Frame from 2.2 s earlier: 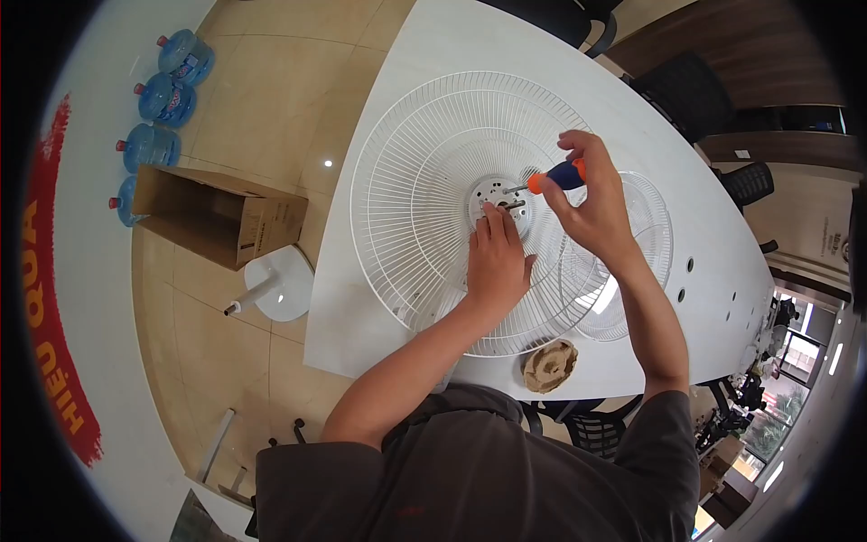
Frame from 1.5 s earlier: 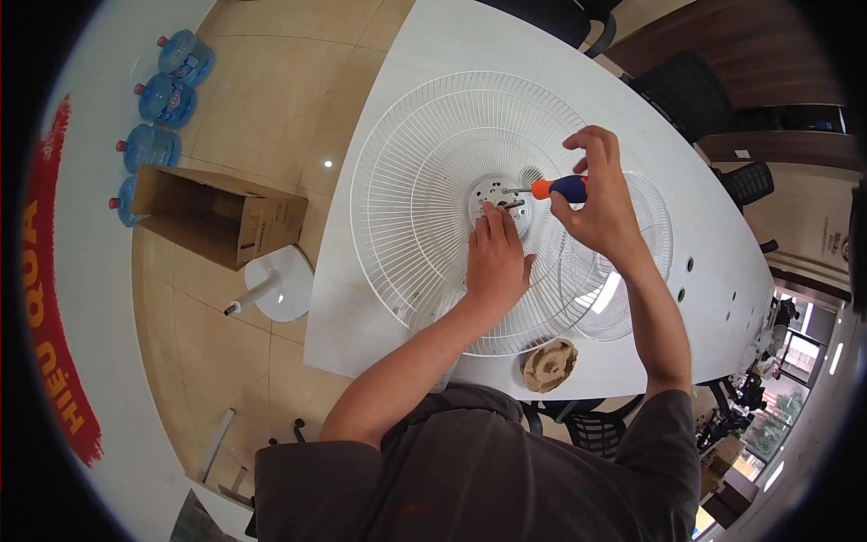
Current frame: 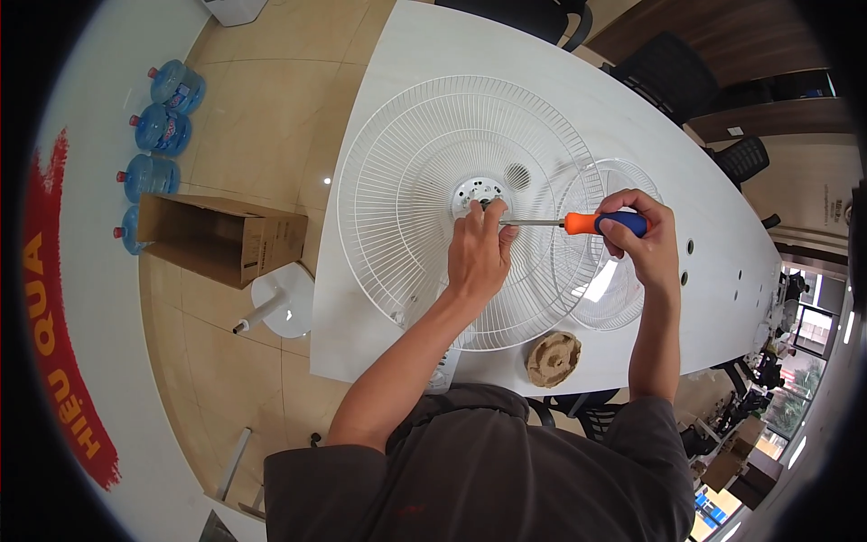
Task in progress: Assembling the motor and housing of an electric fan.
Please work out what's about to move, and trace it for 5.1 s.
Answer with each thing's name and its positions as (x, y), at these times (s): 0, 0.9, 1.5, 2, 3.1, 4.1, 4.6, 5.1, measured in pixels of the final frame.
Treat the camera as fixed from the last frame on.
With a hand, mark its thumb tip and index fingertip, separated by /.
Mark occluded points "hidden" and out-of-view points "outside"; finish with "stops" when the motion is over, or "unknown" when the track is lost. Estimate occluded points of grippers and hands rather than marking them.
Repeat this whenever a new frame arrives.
orange and blue screwdriver: (576, 224) (598, 210) (577, 216) (577, 211) (579, 213) (499, 188) stops
left hand: (516, 228)/(500, 203) (511, 223)/(501, 216) (386, 267)/(396, 245) (422, 315)/(420, 299) (484, 262)/(458, 208) unknown
right hand: (605, 223)/(607, 213) (615, 232)/(607, 226) (592, 230)/(591, 227) (594, 223)/(592, 221) (601, 224)/(598, 222) (515, 195)/(516, 173) stops

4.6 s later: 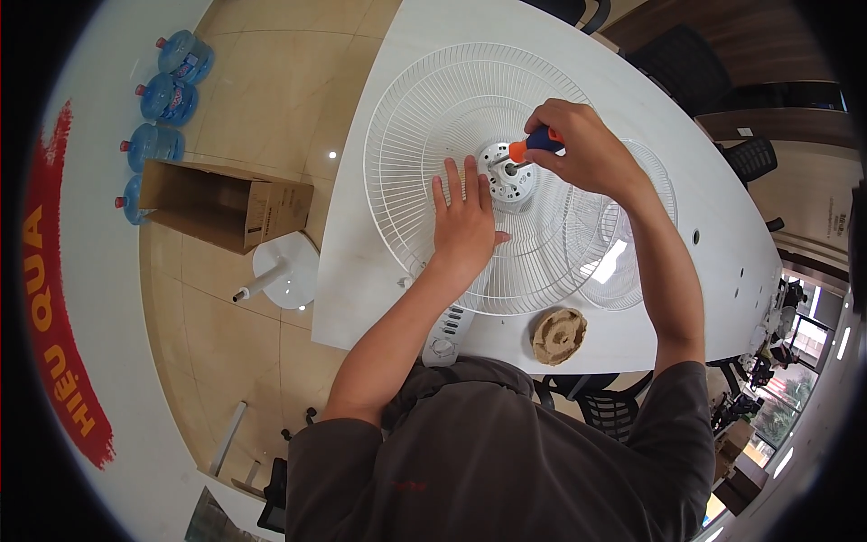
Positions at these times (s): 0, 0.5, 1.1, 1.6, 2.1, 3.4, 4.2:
right hand: (531, 157)/(536, 135) (532, 156)/(538, 135) (533, 154)/(539, 132) (521, 150)/(548, 143) (530, 160)/(524, 135) (528, 137)/(540, 99) (536, 155)/(542, 119)

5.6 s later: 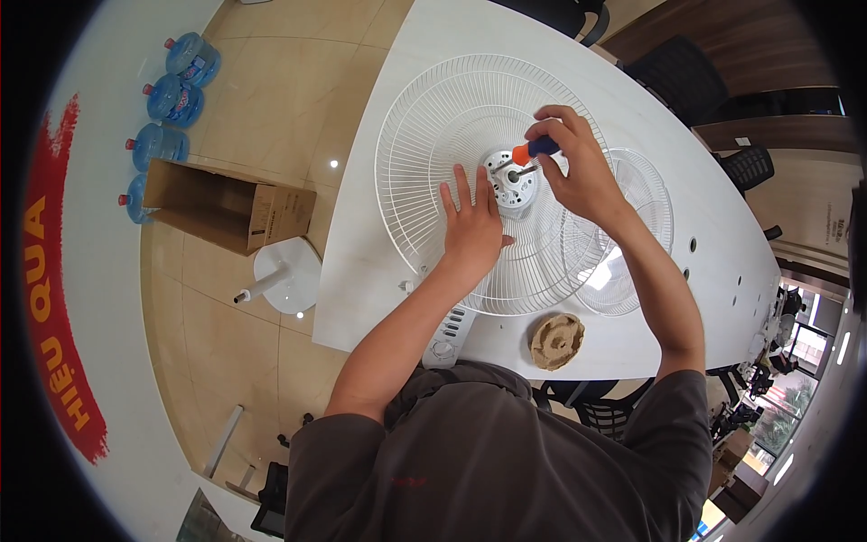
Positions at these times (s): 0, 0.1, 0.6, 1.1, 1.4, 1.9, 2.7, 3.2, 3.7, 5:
orange and blue screwdriver: (520, 154) (519, 154) (519, 153) (525, 162) (524, 156) (527, 160) (529, 160) (539, 168) (529, 162) (527, 159)
right hand: (536, 157)/(536, 124) (537, 153)/(538, 120) (542, 152)/(541, 129) (541, 148)/(551, 122) (535, 158)/(543, 131) (540, 146)/(555, 122) (545, 162)/(549, 141) (542, 160)/(557, 127) (540, 167)/(549, 134) (543, 160)/(548, 128)

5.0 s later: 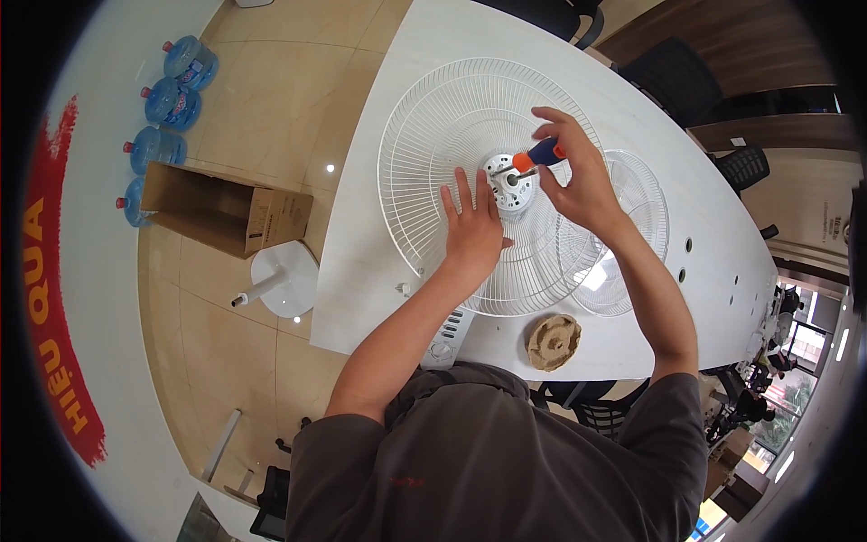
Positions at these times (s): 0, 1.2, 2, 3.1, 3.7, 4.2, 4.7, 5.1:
orange and blue screwdriver: (522, 161) (522, 158) (537, 159) (607, 276) (580, 280) (584, 278) (583, 283) (591, 286)
white fan motor with control column: (462, 313) (462, 313) (462, 313) (462, 313) (462, 313) (462, 313) (484, 286) (477, 274)
right hand: (537, 162)/(542, 131) (535, 153)/(541, 119) (558, 148)/(567, 139) (617, 226)/(621, 236) (582, 244)/(580, 244) (583, 239)/(582, 240) (581, 242)/(575, 235) (589, 247)/(583, 231)

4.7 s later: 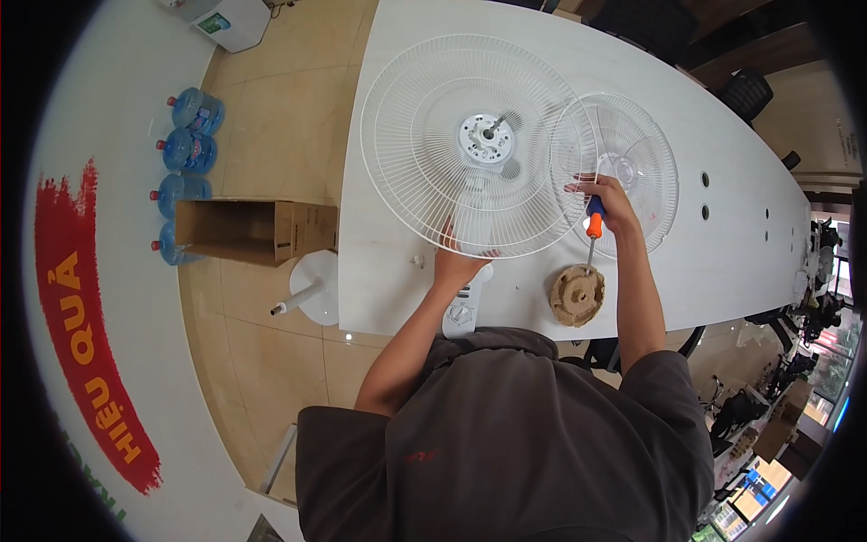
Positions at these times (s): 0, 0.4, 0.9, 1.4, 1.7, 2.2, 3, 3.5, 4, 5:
orange and blue screwdriver: (595, 228) (600, 227) (598, 237) (604, 253) (605, 257) (603, 254) (620, 240) (664, 230) (583, 121) (576, 202)
white wire rear fan grille: (486, 138) (484, 138) (497, 139) (504, 141) (505, 144) (497, 135) (505, 123) (531, 60) (527, 39) (492, 54)
white fan motor with control column: (473, 228) (473, 225) (478, 223) (479, 231) (479, 231) (474, 225) (480, 225) (485, 225) (496, 217) (470, 224)
left hand: (491, 252)/(463, 216) (488, 246)/(465, 219) (489, 255)/(463, 224) (496, 212)/(466, 168) (494, 196)/(467, 152) (492, 181)/(463, 140) (518, 202)/(488, 159) (519, 196)/(489, 154) (520, 194)/(486, 147) (493, 193)/(450, 151)
right hand: (582, 187)/(577, 182) (588, 187)/(580, 175) (593, 198)/(586, 181) (587, 212)/(582, 192) (590, 216)/(585, 195) (587, 211)/(582, 189) (607, 194)/(598, 171) (649, 166)/(637, 145) (584, 90)/(580, 88) (546, 153)/(545, 156)

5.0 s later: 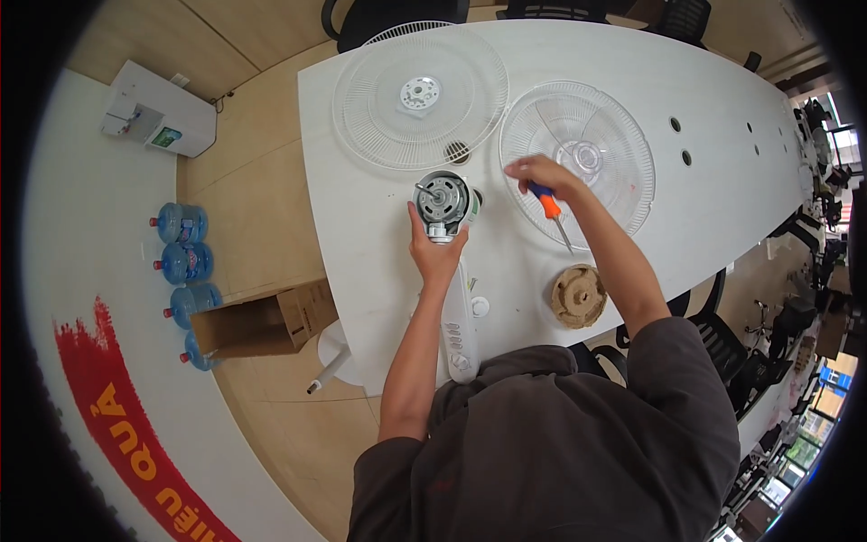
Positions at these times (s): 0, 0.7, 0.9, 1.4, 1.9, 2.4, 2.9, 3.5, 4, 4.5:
orange and blue screwdriver: (550, 207) (529, 262) (528, 267) (519, 259) (509, 273) (521, 273) (522, 282) (520, 280) (522, 265) (525, 272)
white fan motor with control column: (451, 268) (457, 268) (456, 269) (455, 261) (455, 265) (440, 267) (452, 277) (447, 278) (442, 278) (435, 281)
left hand: (464, 231)/(410, 204) (471, 223)/(415, 198) (475, 229)/(414, 202) (486, 273)/(422, 242) (486, 284)/(437, 261) (462, 291)/(432, 263) (458, 306)/(454, 280) (455, 307)/(453, 284) (445, 308)/(450, 281) (430, 314)/(451, 271)
right hand: (504, 171)/(505, 172) (543, 237)/(543, 250) (546, 251)/(545, 263) (530, 254)/(541, 255) (512, 282)/(521, 268) (518, 281)/(525, 275) (526, 292)/(530, 280) (523, 290)/(529, 278) (524, 274)/(530, 268) (527, 282)/(533, 273)

